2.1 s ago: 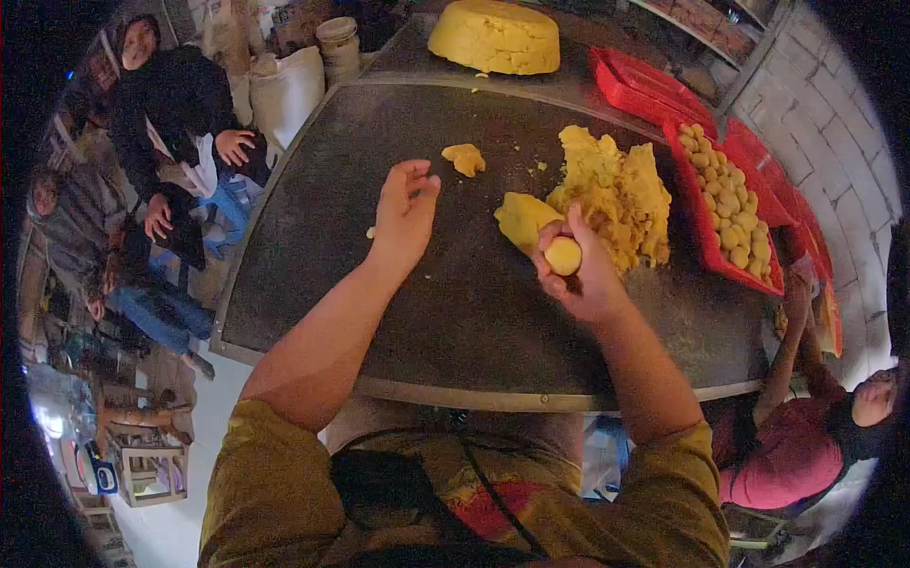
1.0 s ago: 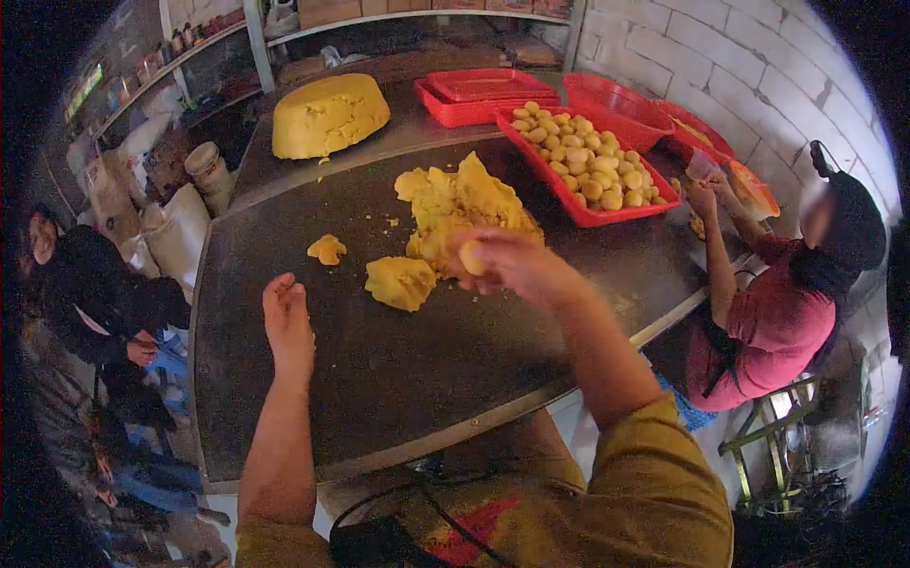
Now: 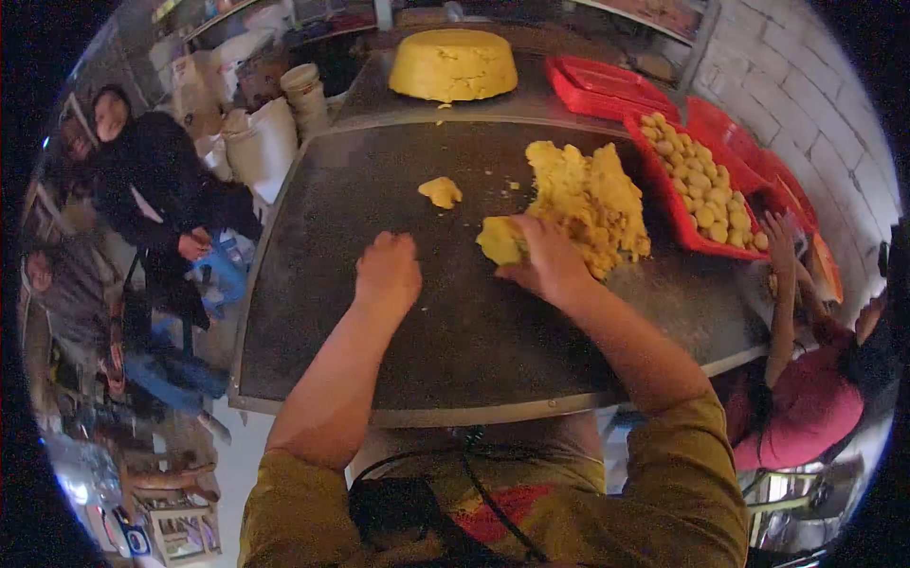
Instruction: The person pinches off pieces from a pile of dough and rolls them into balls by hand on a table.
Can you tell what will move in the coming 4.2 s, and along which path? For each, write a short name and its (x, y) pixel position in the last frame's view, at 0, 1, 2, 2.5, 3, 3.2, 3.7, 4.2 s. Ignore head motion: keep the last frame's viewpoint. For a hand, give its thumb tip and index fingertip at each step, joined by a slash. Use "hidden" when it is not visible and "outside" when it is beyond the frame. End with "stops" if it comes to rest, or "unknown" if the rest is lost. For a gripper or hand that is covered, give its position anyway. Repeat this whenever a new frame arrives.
yellow dough ball: hidden hidden (551, 242) (549, 232) hidden hidden hidden (527, 260)
left hand: (409, 261)/(403, 252) (422, 227)/(417, 221) (435, 239)/(431, 232) (436, 237)/(431, 231) (437, 239)/(433, 230) (437, 235)/(433, 229) (432, 229)/(428, 220) (391, 207)/(386, 202)
right hand: (502, 272)/(514, 220) (553, 287)/(555, 280) (564, 215)/(546, 230) (553, 231)/(549, 207) (563, 220)/(561, 248) (571, 217)/(561, 243) (529, 244)/(530, 234) (529, 242)/(518, 242)

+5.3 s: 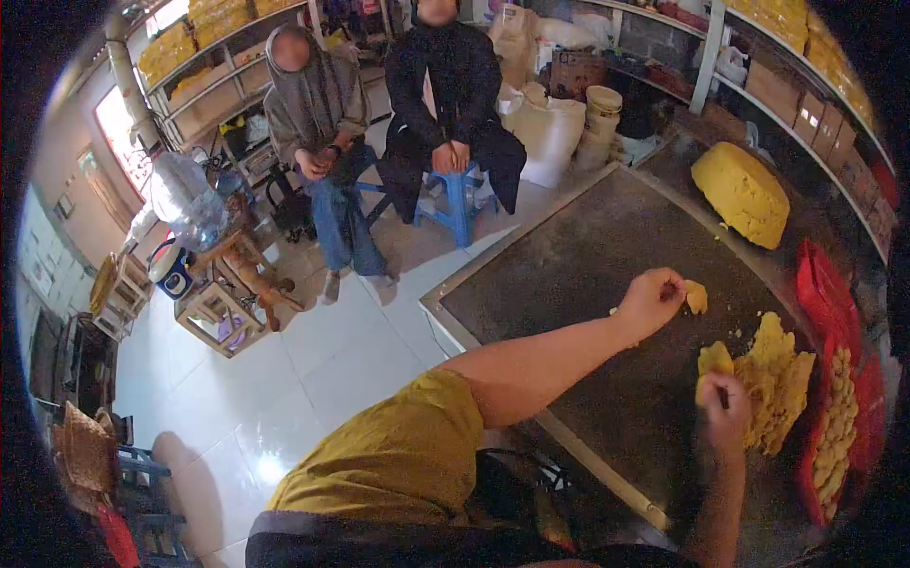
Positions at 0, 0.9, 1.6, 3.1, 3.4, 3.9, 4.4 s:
yellow dough ball: hidden hidden (695, 406) (742, 397) (743, 392) (746, 385) hidden
left hand: (682, 294)/(680, 290) (680, 301)/(679, 297) (684, 304)/(684, 296) (651, 413)/(645, 393) (698, 394)/(703, 358) (700, 395)/(716, 362) (701, 360)/(709, 340)
right hand: (704, 393)/(702, 383) (775, 370)/(753, 379) (694, 407)/(701, 396) (750, 392)/(753, 377) (770, 365)/(746, 390) (764, 371)/(754, 354) (713, 379)/(703, 410)

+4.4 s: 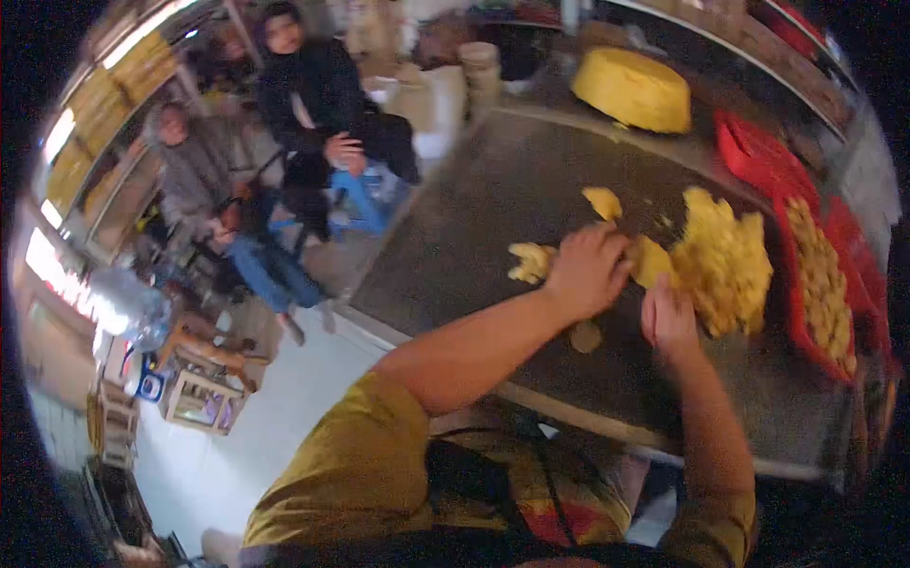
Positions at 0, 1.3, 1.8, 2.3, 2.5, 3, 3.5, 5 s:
left hand: (625, 266)/(625, 242) (633, 303)/(624, 303) (618, 300)/(620, 288) (615, 306)/(630, 285) (630, 317)/(644, 292) (622, 303)/(636, 282) (628, 309)/(636, 286) (619, 312)/(632, 294)
right hand: (643, 281)/(647, 316) (646, 289)/(647, 281) (625, 306)/(632, 296) (633, 304)/(632, 293) (640, 301)/(639, 290) (639, 297)/(640, 287) (635, 298)/(634, 283) (629, 305)/(632, 295)

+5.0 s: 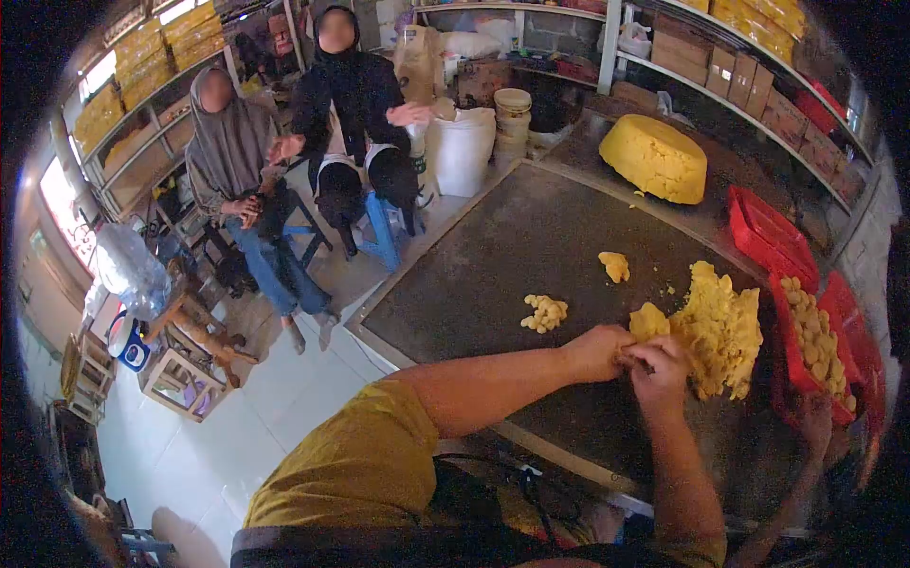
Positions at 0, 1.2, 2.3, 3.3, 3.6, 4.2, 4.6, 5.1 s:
yellow dough ball: (624, 355) (625, 339) (623, 340) (621, 340) (620, 342) (614, 347) (618, 352) (636, 331)
left hand: (617, 366)/(631, 351) (635, 364)/(638, 340) (641, 358)/(634, 344) (633, 357)/(626, 344) (637, 360)/(638, 345) (629, 299)/(644, 324) (628, 304)/(635, 330) (627, 297)/(640, 318)
right hand: (628, 360)/(632, 351) (713, 352)/(718, 339) (675, 341)/(679, 332) (617, 356)/(628, 348) (629, 352)/(633, 348) (626, 355)/(624, 344) (614, 360)/(613, 347) (641, 347)/(647, 329)

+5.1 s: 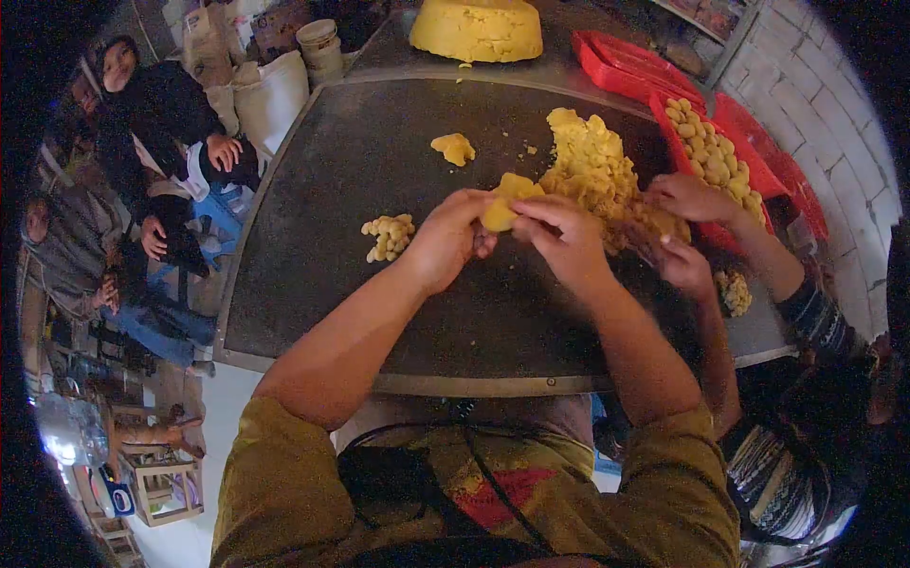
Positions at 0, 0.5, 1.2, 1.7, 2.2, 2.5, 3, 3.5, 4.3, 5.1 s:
yellow dough ball: (498, 214) (536, 226) (508, 259) (551, 230) (583, 207) (603, 214) (725, 257) hidden hidden hidden
left hand: (469, 181)/(499, 197) (517, 227)/(524, 237) (457, 186)/(454, 172) (458, 182)/(459, 173) (461, 184)/(464, 179) (464, 186)/(461, 178) (468, 192)/(467, 186) (464, 189)/(465, 182) (404, 222)/(398, 211) (493, 260)/(475, 228)
right hand: (512, 231)/(511, 208) (537, 212)/(545, 180) (528, 282)/(529, 254) (570, 184)/(532, 217) (608, 168)/(573, 194) (617, 172)/(589, 195) (715, 248)/(714, 244) (633, 206)/(629, 180) (558, 195)/(548, 170) (567, 167)/(557, 177)

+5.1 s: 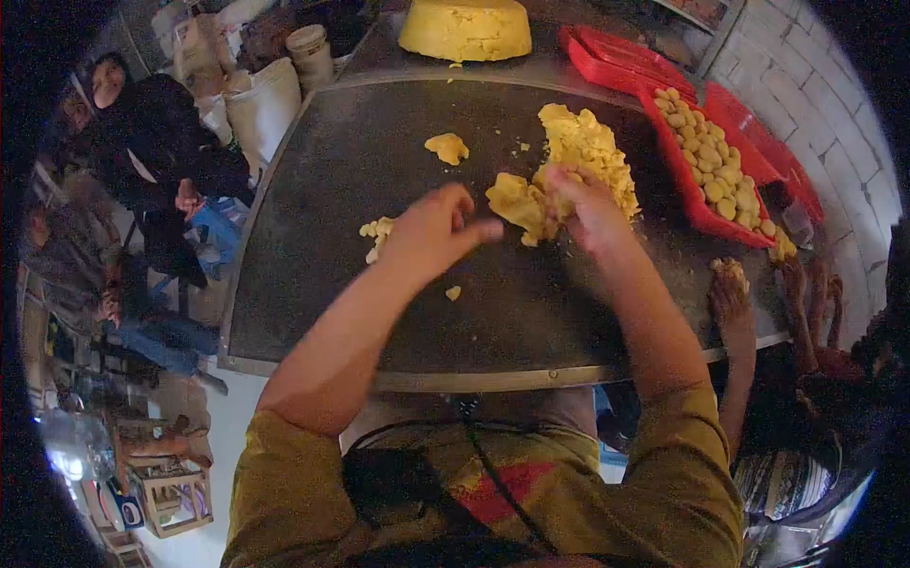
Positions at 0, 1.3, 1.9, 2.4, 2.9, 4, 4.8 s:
small flattened dough piece: (454, 293) (454, 293) (447, 300) (456, 268) (465, 234) (464, 235) hidden
left hand: (489, 255)/(470, 224) (443, 184)/(438, 168) (453, 189)/(452, 175) (478, 216)/(467, 211) (478, 231)/(453, 229) (465, 228)/(464, 216) (480, 255)/(479, 232)
right hand: (559, 160)/(549, 170) (529, 190)/(523, 204) (454, 308)/(461, 287) (456, 305)/(458, 291) (495, 234)/(506, 225) (496, 253)/(496, 245) (482, 254)/(470, 244)

